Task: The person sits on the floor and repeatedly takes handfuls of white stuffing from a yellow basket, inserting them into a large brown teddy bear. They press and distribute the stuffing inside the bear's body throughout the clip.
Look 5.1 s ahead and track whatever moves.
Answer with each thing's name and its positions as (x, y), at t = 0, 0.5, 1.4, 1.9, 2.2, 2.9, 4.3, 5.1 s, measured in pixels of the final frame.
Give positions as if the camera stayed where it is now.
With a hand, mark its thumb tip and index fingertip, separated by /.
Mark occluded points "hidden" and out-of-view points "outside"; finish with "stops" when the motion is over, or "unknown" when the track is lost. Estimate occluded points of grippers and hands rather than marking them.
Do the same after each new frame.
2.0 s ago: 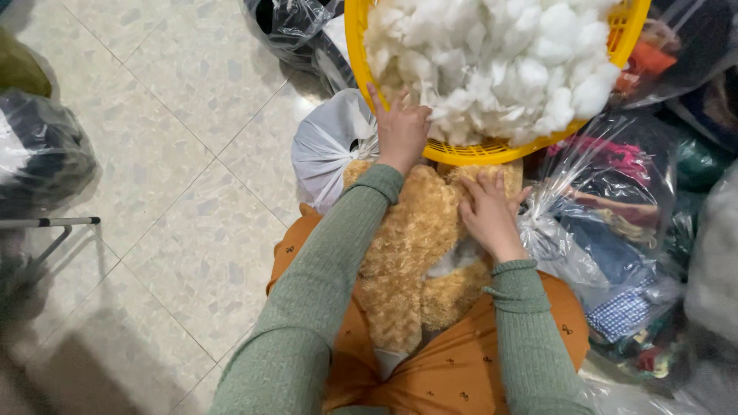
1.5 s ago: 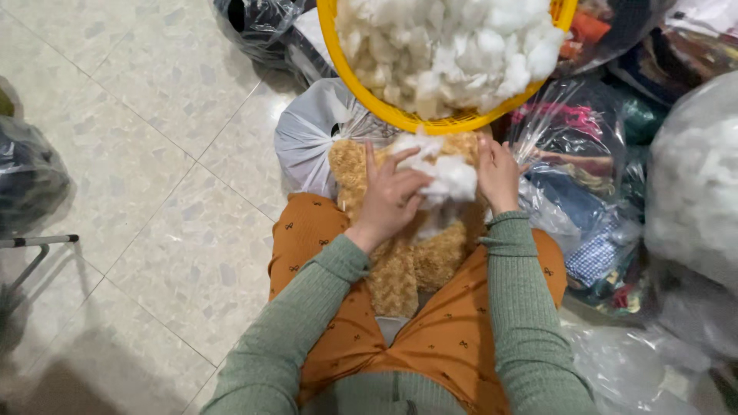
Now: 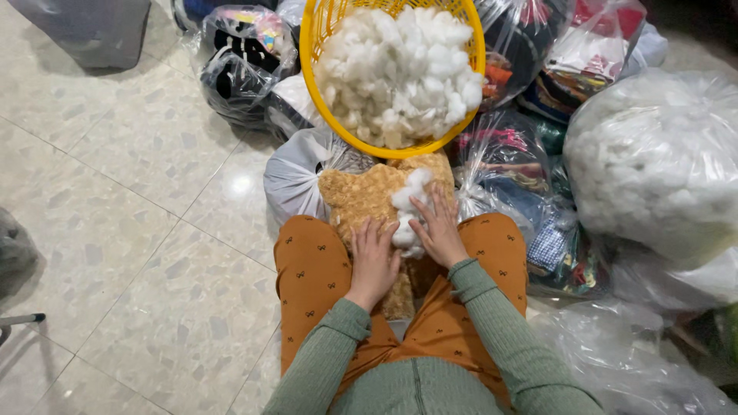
brown teddy bear: (390, 219) (390, 218) (390, 215) (392, 214) (392, 213) (383, 210) (379, 212) (376, 212)
handful of white stuffing: (412, 210) (412, 207) (422, 221) (420, 222) (422, 220) (413, 221) (409, 223) (407, 228)
left hand: (398, 252)/(396, 221) (399, 225)/(394, 193) (409, 229)/(416, 223) (410, 222)/(409, 212) (413, 228)/(415, 212) (404, 229)/(404, 204) (402, 221)/(395, 185) (401, 221)/(393, 186)
right hand: (410, 222)/(412, 197) (410, 231)/(423, 200) (426, 216)/(423, 201) (425, 217)/(428, 212) (432, 212)/(445, 199) (423, 209)/(425, 205) (421, 209)/(427, 196) (415, 176)/(413, 170)

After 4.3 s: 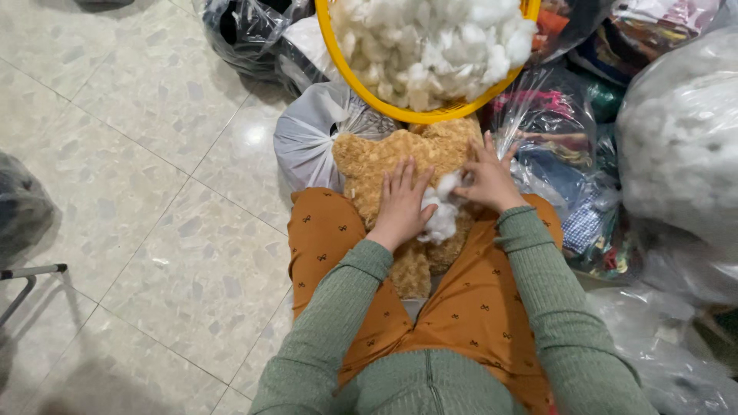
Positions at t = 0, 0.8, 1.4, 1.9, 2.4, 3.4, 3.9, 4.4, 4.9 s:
brown teddy bear: (409, 194) (406, 194) (406, 194) (403, 196) (404, 193) (424, 196) (425, 193) stops
left hand: (435, 207)/(431, 166) (433, 207)/(429, 167) (432, 205)/(428, 167) (425, 209)/(422, 169) (426, 204)/(422, 164) (437, 237)/(445, 185) (432, 227)/(436, 177) (432, 232)/(441, 176) (428, 232)/(438, 176)
right hand: (456, 194)/(464, 179) (452, 155)/(451, 148) (444, 189)/(463, 132) (450, 175)/(443, 137) (447, 169)/(442, 141) (441, 202)/(466, 163) (438, 231)/(468, 168) (460, 184)/(464, 146) (467, 168)/(466, 152)

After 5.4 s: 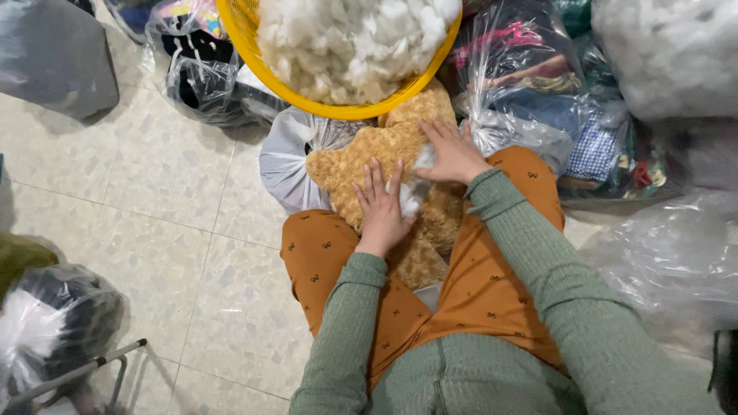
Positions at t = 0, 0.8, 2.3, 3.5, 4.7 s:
brown teddy bear: (394, 179) (390, 177) (390, 185) (385, 185) (378, 181)
handful of white stuffing: (415, 188) (417, 185) (416, 175) (408, 179) (409, 162)
left hand: (414, 217)/(398, 162) (410, 217)/(396, 164) (408, 212)/(390, 162) (402, 213)/(380, 157) (396, 194)/(399, 176)
right hand: (417, 177)/(420, 116) (437, 134)/(431, 117) (440, 150)/(442, 111) (398, 201)/(397, 185) (412, 184)/(412, 170)

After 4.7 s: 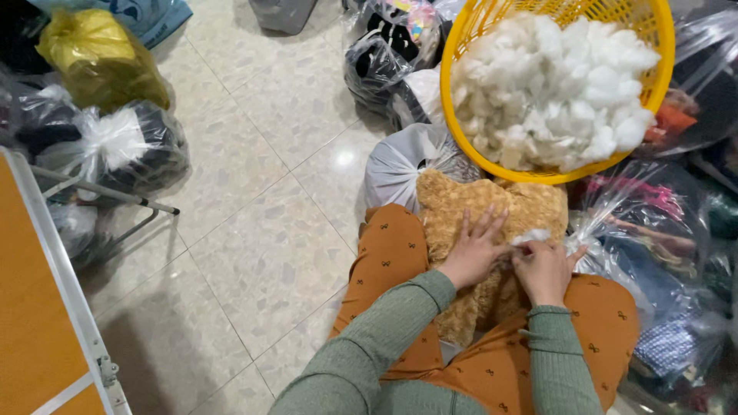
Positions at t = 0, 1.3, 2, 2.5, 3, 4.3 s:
handful of white stuffing: (525, 241) (513, 249) (515, 249) (514, 249) (520, 256) (532, 244)
left hand: (497, 257)/(511, 246) (497, 260)/(501, 212) (497, 261)/(499, 213) (502, 265)/(506, 217) (510, 264)/(508, 215) (517, 257)/(519, 210)
right hand: (513, 260)/(522, 249) (512, 246)/(520, 216) (516, 249)/(520, 249) (516, 244)/(527, 243) (524, 239)/(532, 207) (534, 255)/(582, 214)

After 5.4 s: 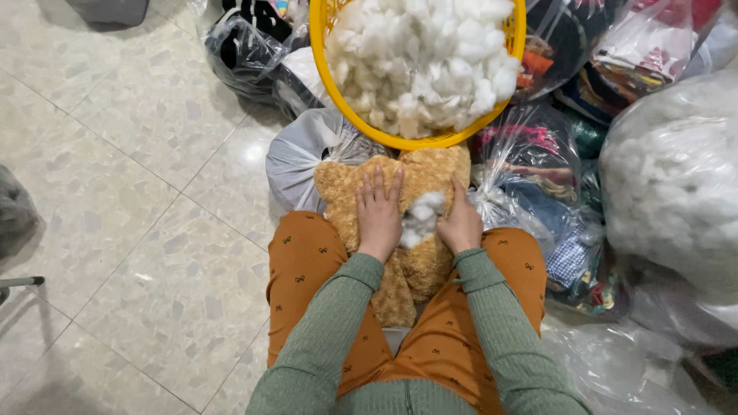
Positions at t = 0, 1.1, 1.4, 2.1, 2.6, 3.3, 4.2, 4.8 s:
left hand: (391, 212)/(397, 168) (391, 212)/(402, 184) (410, 221)/(406, 179) (419, 225)/(417, 183) (416, 233)/(419, 186) (415, 239)/(419, 190) (414, 226)/(402, 191) (411, 214)/(399, 183)
right hand: (438, 224)/(457, 179) (434, 185)/(431, 183) (433, 216)/(459, 168) (432, 213)/(457, 169) (440, 216)/(456, 192) (436, 206)/(464, 171) (430, 204)/(459, 176) (425, 208)/(452, 178)

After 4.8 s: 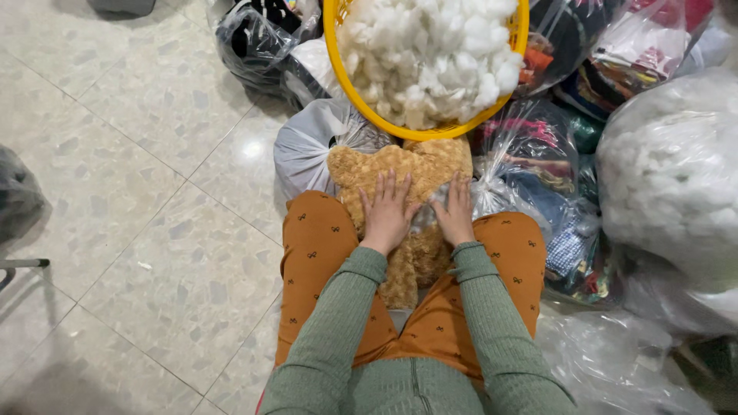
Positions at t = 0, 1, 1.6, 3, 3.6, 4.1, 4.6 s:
handful of white stuffing: hidden (436, 88) (435, 86) (441, 210) (444, 213) (436, 219) (433, 215)
left hand: (419, 205)/(407, 174) (407, 178)/(382, 157) (406, 171)/(382, 152) (425, 213)/(411, 176) (427, 214)/(412, 176) (427, 215)/(412, 177) (412, 220)/(411, 172)
right hand: (432, 200)/(459, 171) (417, 131)/(417, 110) (419, 110)/(415, 105) (424, 249)/(440, 233) (433, 225)/(466, 193) (449, 231)/(465, 186) (443, 227)/(463, 181)

